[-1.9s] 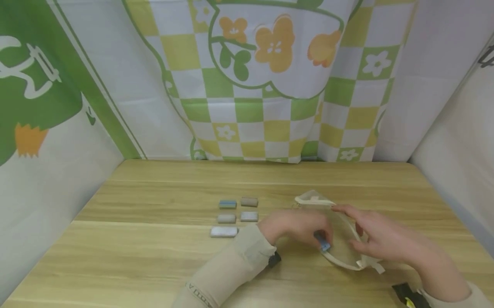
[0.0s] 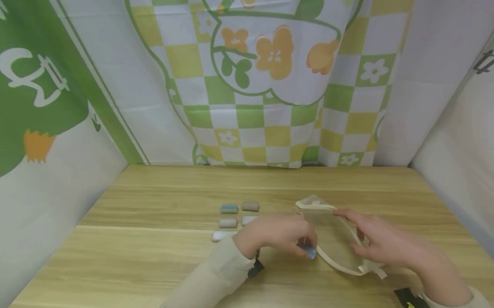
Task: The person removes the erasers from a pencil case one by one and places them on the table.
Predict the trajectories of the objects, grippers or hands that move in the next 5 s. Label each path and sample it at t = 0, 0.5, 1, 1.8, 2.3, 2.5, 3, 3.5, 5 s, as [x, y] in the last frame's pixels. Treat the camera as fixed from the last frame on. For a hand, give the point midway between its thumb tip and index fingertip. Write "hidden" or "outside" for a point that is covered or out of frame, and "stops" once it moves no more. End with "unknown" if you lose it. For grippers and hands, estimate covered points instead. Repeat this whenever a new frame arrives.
blue eraser: [308, 251] [297, 247] [290, 242] [269, 240] [252, 239] [245, 239] [235, 242] [232, 246] [232, 251]
left hand: [302, 251] [292, 248] [284, 243] [265, 241] [250, 240] [242, 242] [232, 245] [227, 247] [225, 252]
right hand: [331, 227] [330, 228] [329, 227] [329, 227] [331, 226] [330, 227] [330, 227] [329, 227] [324, 238]

